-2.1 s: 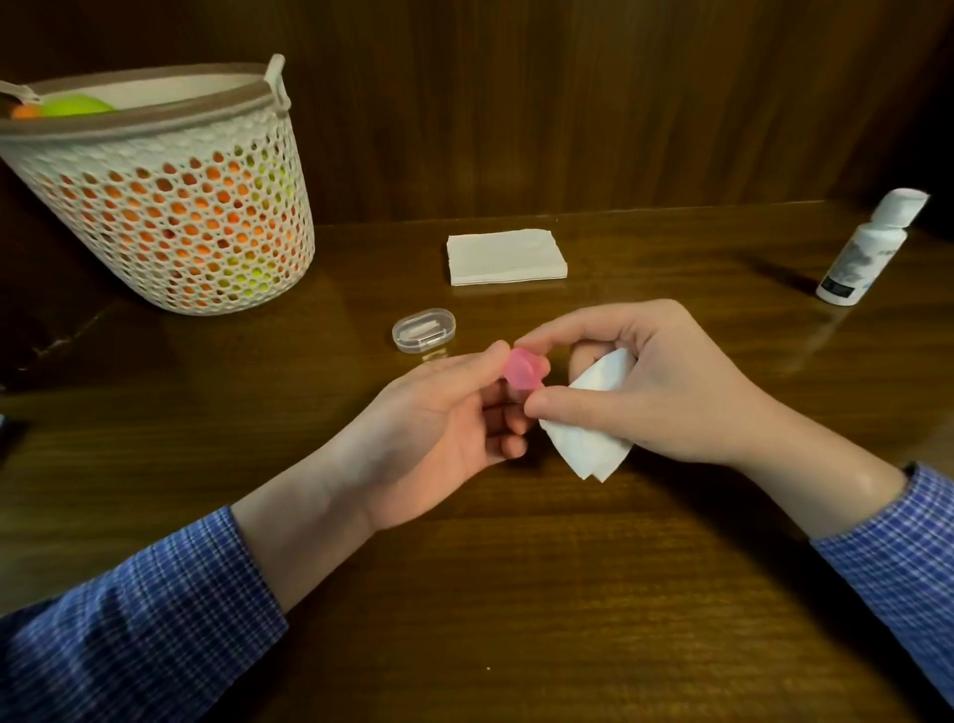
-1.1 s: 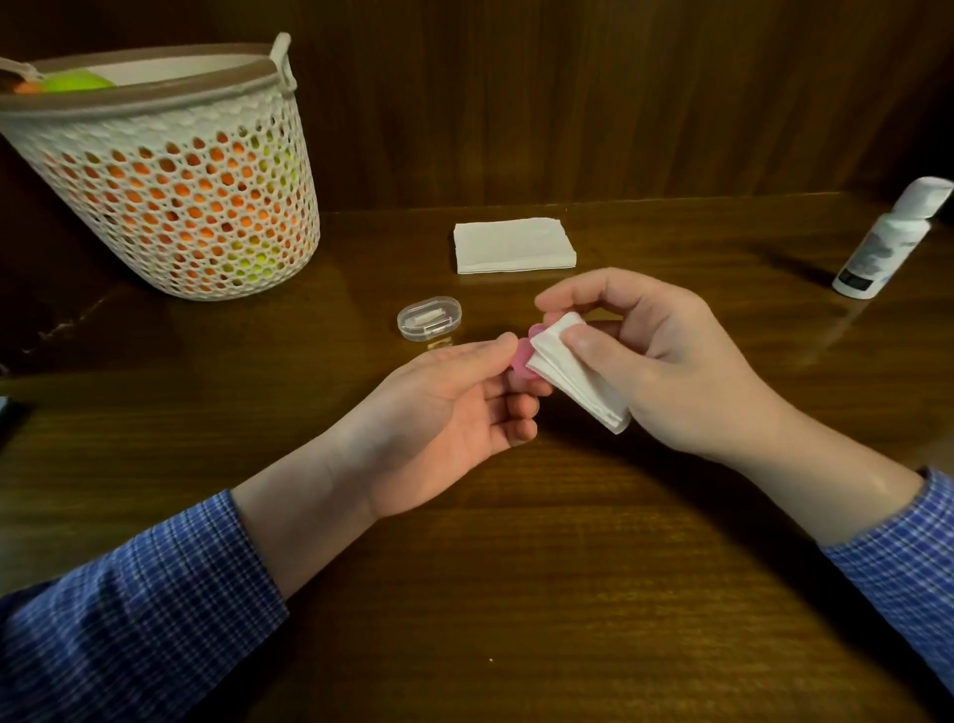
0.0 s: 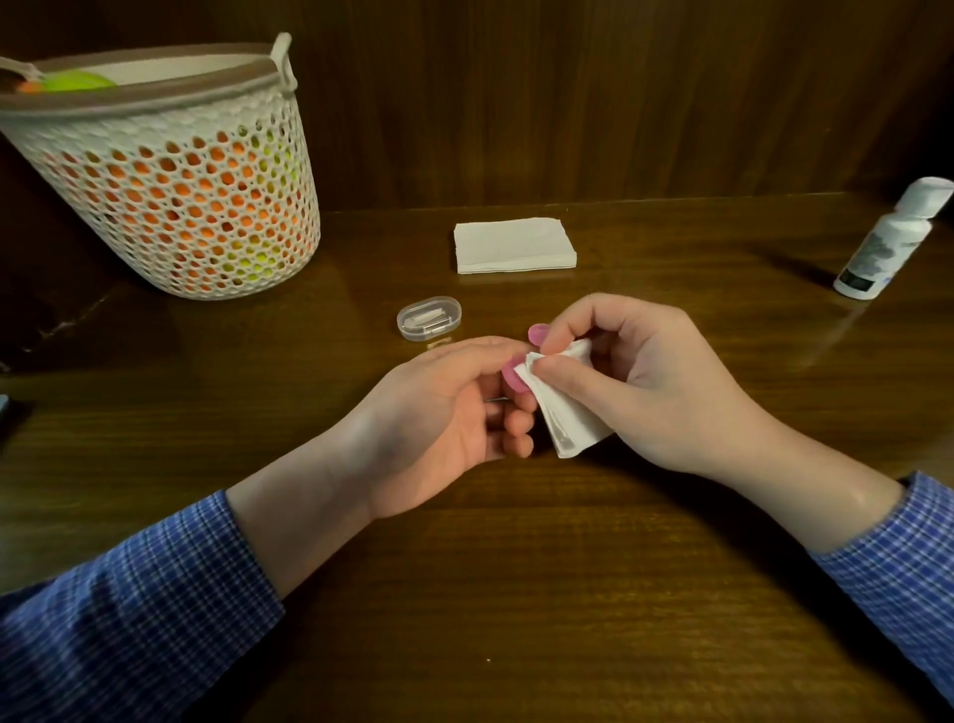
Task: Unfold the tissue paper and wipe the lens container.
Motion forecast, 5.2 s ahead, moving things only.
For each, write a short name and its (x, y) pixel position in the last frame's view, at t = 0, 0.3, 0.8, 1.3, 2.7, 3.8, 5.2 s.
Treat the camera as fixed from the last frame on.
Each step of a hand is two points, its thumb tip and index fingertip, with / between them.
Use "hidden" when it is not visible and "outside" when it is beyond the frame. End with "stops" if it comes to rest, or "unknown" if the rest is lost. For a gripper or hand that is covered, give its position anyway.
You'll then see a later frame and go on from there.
pink lens case cap: (514, 374) (511, 380) (513, 386) (522, 397) (526, 382) (535, 367) (533, 374)
small folded white tissue: (566, 402) (566, 398) (558, 394) (570, 397) (576, 412) (578, 411) (582, 428)
left hand: (530, 350)/(558, 373) (513, 354)/(538, 383) (515, 353)/(542, 383) (530, 363)/(554, 394) (525, 357)/(547, 397) (527, 389)/(554, 356) (533, 400)/(548, 373)
right hand: (537, 366)/(537, 356) (537, 359)/(539, 353) (547, 358)/(537, 351) (551, 347)/(535, 351) (534, 364)/(543, 362) (533, 360)/(552, 313) (534, 384)/(538, 356)

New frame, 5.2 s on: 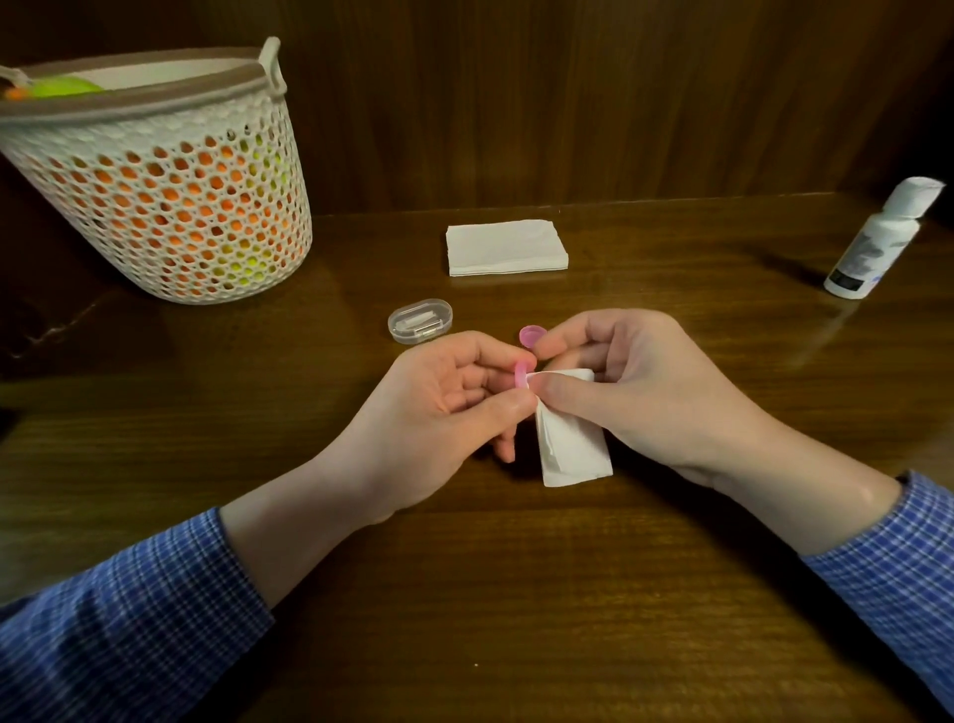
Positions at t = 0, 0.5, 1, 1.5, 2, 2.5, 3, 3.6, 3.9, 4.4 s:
pink lens case cap: (522, 376) (517, 374) (536, 369) (528, 370) (525, 364) (536, 372) (518, 338) (477, 338) (472, 363) (469, 364)
small folded white tissue: (571, 429) (562, 412) (566, 426) (567, 414) (568, 405) (574, 417) (586, 393) (597, 379) (601, 376) (625, 380)
left hand: (522, 402)/(537, 375) (523, 391)/(544, 403) (528, 403)/(546, 353) (526, 384)/(539, 385) (525, 380)/(540, 380) (529, 386)/(551, 397) (507, 349)/(530, 349) (477, 342)/(482, 315) (480, 357)/(480, 345) (460, 337)/(466, 306)
right hand: (523, 386)/(527, 358) (529, 372)/(522, 337) (525, 364)/(515, 382) (524, 369)/(531, 324) (519, 362)/(535, 335) (523, 385)/(542, 342) (542, 352)/(545, 346) (556, 339)/(561, 337) (568, 331)/(569, 330) (516, 333)/(541, 321)

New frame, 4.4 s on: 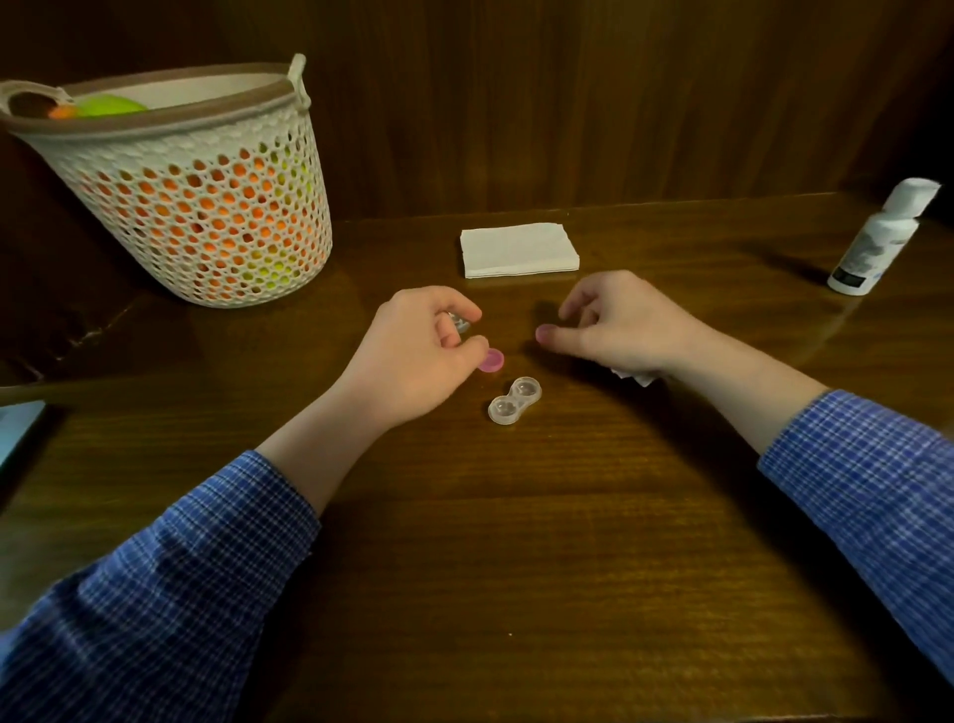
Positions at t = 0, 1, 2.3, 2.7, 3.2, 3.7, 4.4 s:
pink lens case cap: (544, 334) (529, 329) (487, 294) (484, 291) (493, 299) (489, 296) (500, 304)
small folded white tissue: (638, 376) (602, 333) (559, 310) (561, 321) (560, 323) (552, 336) (565, 301)
left hand: (481, 336)/(486, 307) (524, 322)/(565, 344) (493, 288)/(520, 299) (481, 282)/(510, 296) (488, 288)/(522, 313) (481, 283)/(522, 311) (508, 306)/(527, 313)
right hand: (533, 332)/(557, 320) (524, 344)/(524, 312) (555, 284)/(557, 273) (552, 299)/(555, 297) (549, 304)/(551, 299) (560, 306)/(549, 304) (565, 281)/(564, 280)

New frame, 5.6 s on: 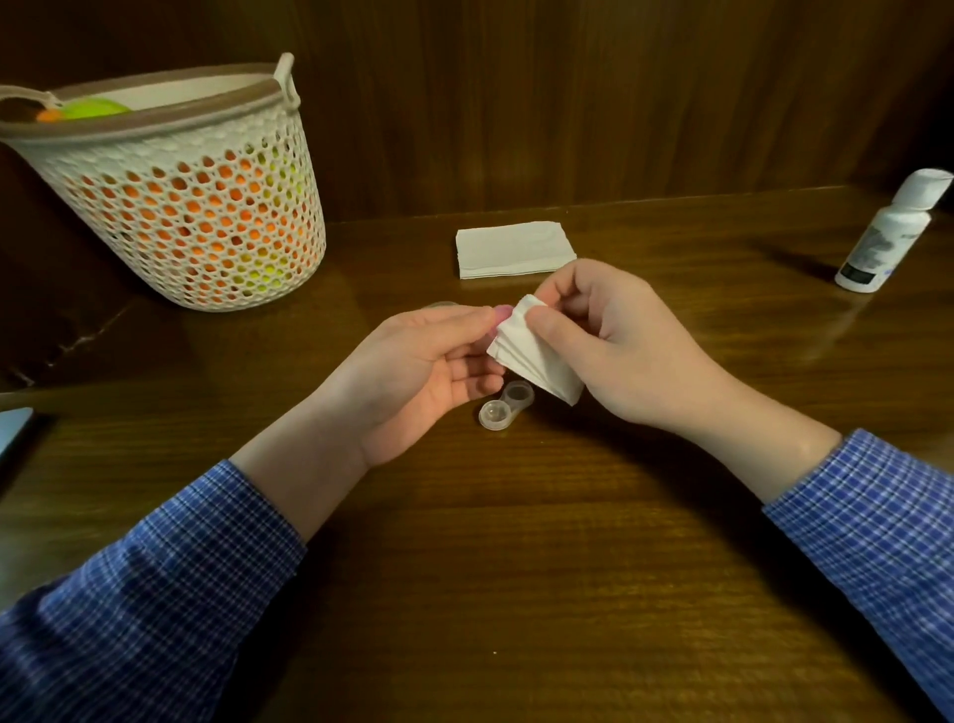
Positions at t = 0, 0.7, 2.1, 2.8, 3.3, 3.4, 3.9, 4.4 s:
pink lens case cap: (501, 318) (499, 326) (510, 335) (515, 329) (514, 331) (512, 331) (513, 326) (517, 323)
small folded white tissue: (534, 352) (542, 357) (541, 379) (546, 354) (547, 360) (547, 352) (541, 357) (549, 346)
left hand: (495, 319)/(519, 324) (498, 314)/(526, 331) (500, 356)/(528, 319) (495, 320)/(523, 339) (504, 350)/(528, 322) (500, 345)/(528, 335) (507, 347)/(531, 303) (500, 337)/(520, 312)
right hand: (527, 310)/(526, 308) (515, 324)/(514, 311) (508, 338)/(515, 337) (525, 311)/(531, 273) (517, 320)/(535, 297) (521, 319)/(529, 287) (514, 312)/(527, 312) (527, 311)/(523, 311)

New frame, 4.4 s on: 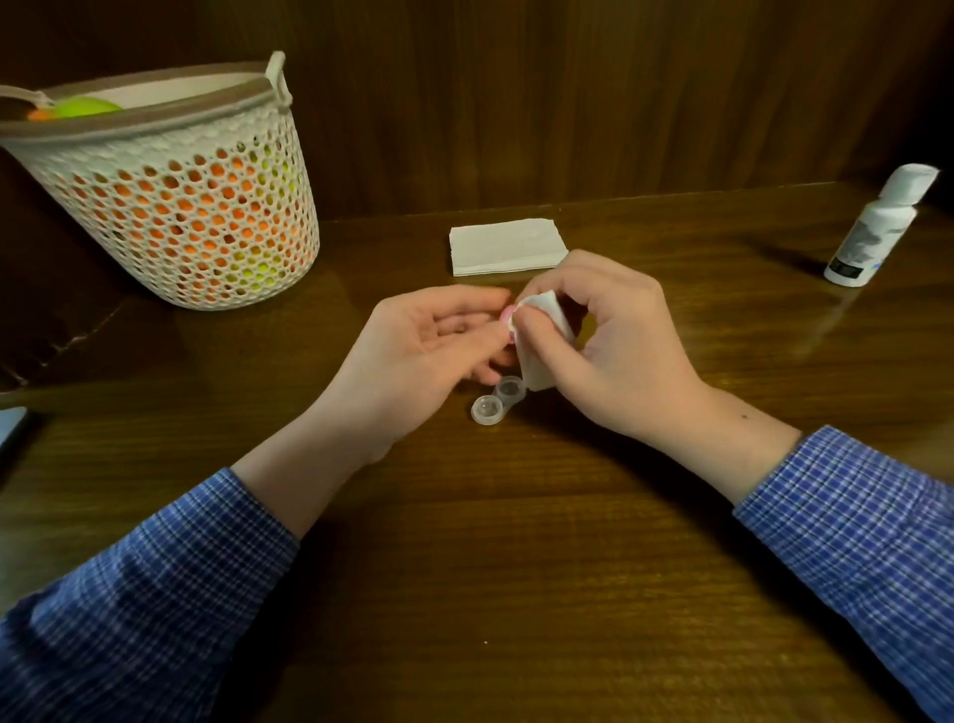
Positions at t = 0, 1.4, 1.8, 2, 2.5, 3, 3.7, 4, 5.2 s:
pink lens case cap: (508, 319) (503, 342) (506, 324) (507, 311) (502, 321) (503, 325) (495, 312) (431, 300) hidden
small folded white tissue: (540, 341) (538, 344) (533, 357) (539, 347) (535, 351) (532, 372) (532, 355) (565, 311) (540, 279)
left hand: (491, 332)/(511, 307) (490, 331)/(517, 322) (498, 343)/(503, 305) (495, 325)/(499, 287) (496, 343)/(507, 305) (487, 343)/(511, 319) (483, 325)/(512, 291) (437, 319)/(441, 293) (539, 402)/(527, 375)
right hand: (517, 306)/(513, 307) (507, 316)/(508, 322) (498, 314)/(494, 341) (509, 304)/(501, 324) (499, 308)/(508, 321) (496, 336)/(509, 344) (501, 320)/(506, 325) (537, 280)/(550, 287) (549, 262)/(550, 253)

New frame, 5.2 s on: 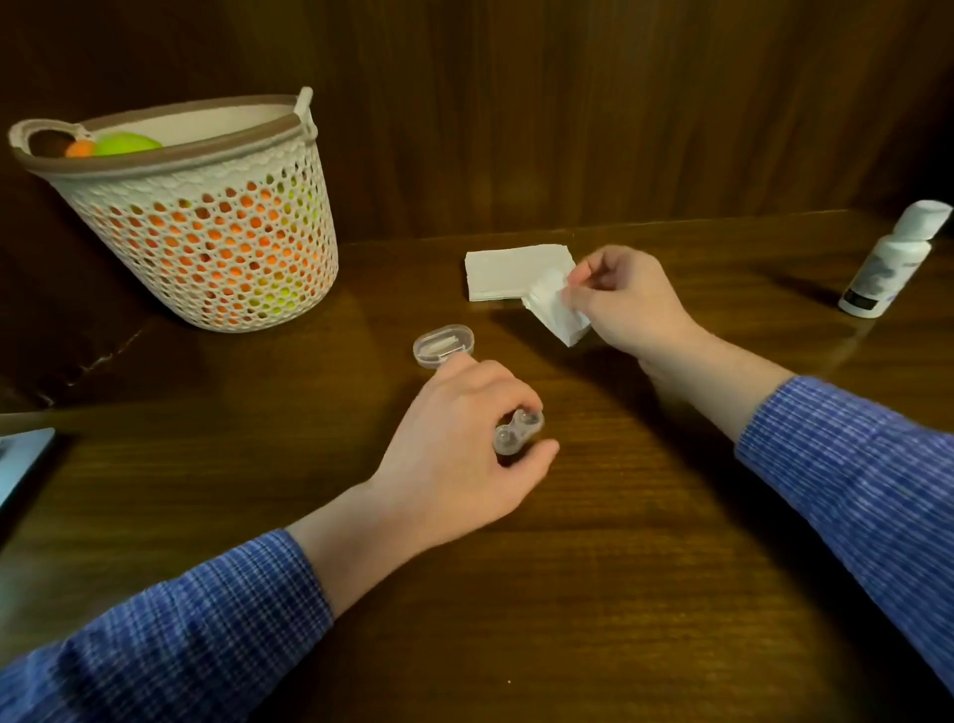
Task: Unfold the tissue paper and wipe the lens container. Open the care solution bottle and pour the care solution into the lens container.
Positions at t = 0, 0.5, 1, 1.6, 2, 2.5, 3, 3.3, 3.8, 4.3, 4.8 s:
white care solution bottle: (891, 262) (891, 262) (891, 262) (883, 257) (792, 307) (639, 426) (561, 444) (561, 432) (604, 330) (618, 339) (593, 341)
left hand: (558, 434)/(545, 405) (553, 421)/(570, 381) (715, 399)/(729, 361) (811, 401)/(813, 371) (793, 355)/(765, 307) (610, 364)/(640, 352) (519, 356)/(557, 367) (498, 330)/(550, 361) (580, 370)/(574, 339) (529, 429)/(534, 359) (527, 427)/(529, 351)
right hand: (566, 291)/(566, 282) (571, 282)/(573, 274) (840, 338)/(866, 313) (840, 271)/(896, 241) (762, 322)/(781, 286) (577, 450)/(588, 408) (496, 423)/(511, 439) (501, 423)/(520, 444) (632, 331)/(563, 320) (608, 299)/(593, 325) (579, 310)/(574, 326)

